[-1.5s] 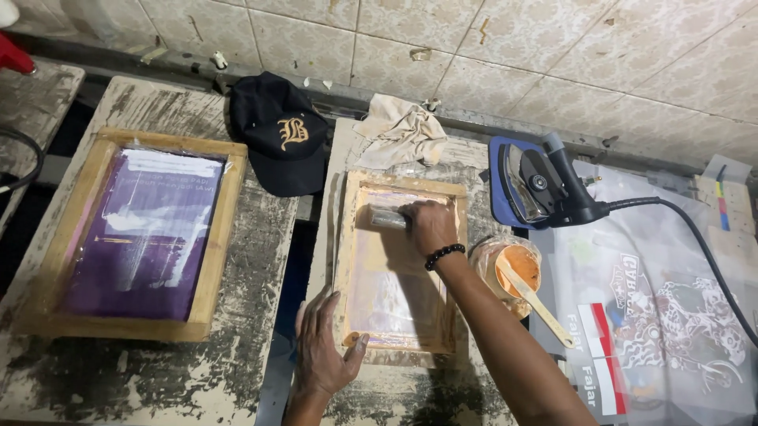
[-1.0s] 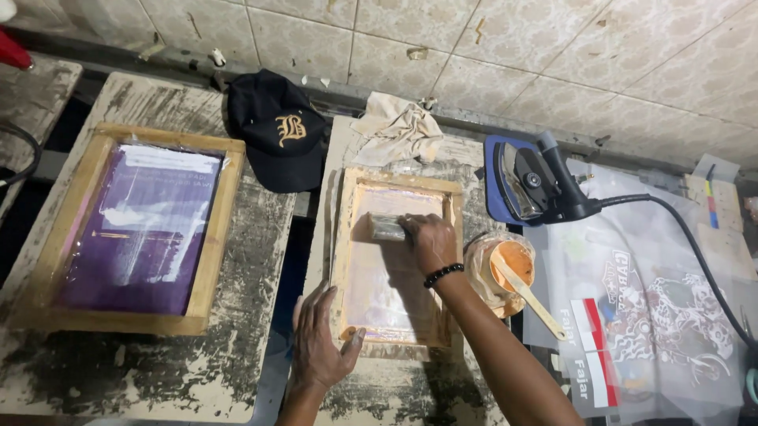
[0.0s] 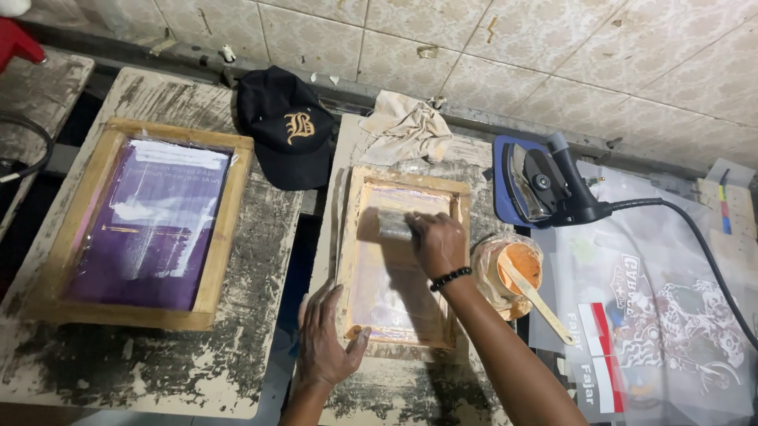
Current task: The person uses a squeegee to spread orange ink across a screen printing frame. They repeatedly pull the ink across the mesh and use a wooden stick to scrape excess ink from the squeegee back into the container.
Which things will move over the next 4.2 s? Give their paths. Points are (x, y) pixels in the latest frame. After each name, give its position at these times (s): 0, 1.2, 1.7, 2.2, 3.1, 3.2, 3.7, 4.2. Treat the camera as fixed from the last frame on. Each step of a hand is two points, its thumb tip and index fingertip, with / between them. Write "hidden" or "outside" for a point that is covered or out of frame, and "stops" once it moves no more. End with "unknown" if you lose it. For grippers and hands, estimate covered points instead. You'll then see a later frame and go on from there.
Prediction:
small metal squeegee: (402, 226) (397, 230) (399, 211) (401, 249) (386, 251) (388, 272) (393, 276) (392, 230)
left hand: (365, 327)/(337, 286) (364, 346)/(360, 306) unknown
right hand: (412, 226)/(405, 218) (414, 232)/(407, 219) (419, 215)/(415, 215) (417, 254)/(417, 258) (399, 243)/(396, 239) (400, 264)/(397, 268) (408, 272)/(403, 263) (408, 218)/(405, 221)

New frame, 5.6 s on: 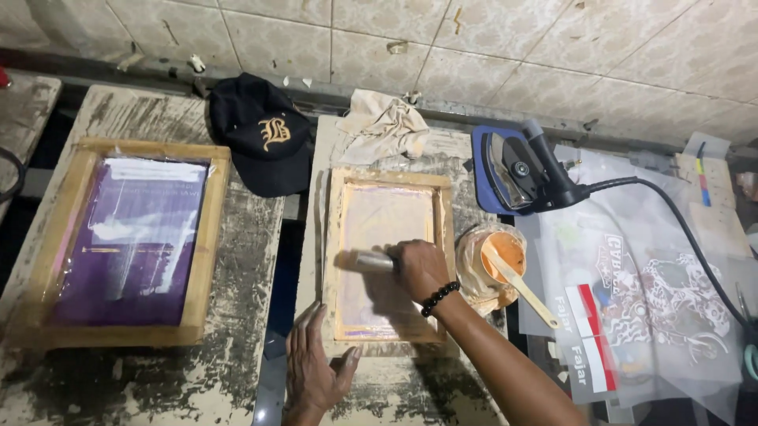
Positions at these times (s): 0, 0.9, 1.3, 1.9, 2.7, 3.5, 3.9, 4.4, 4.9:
small metal squeegee: (379, 260) (380, 234) (382, 225) (377, 202) (376, 261) (377, 278) (377, 257) (382, 206) (389, 226)
right hand: (384, 252)/(389, 263) (396, 233)/(392, 227) (399, 227)/(393, 213) (391, 201)/(396, 206) (386, 268)/(382, 245) (387, 272)/(389, 269) (388, 266)/(384, 247) (401, 207)/(395, 206) (401, 231)/(399, 216)

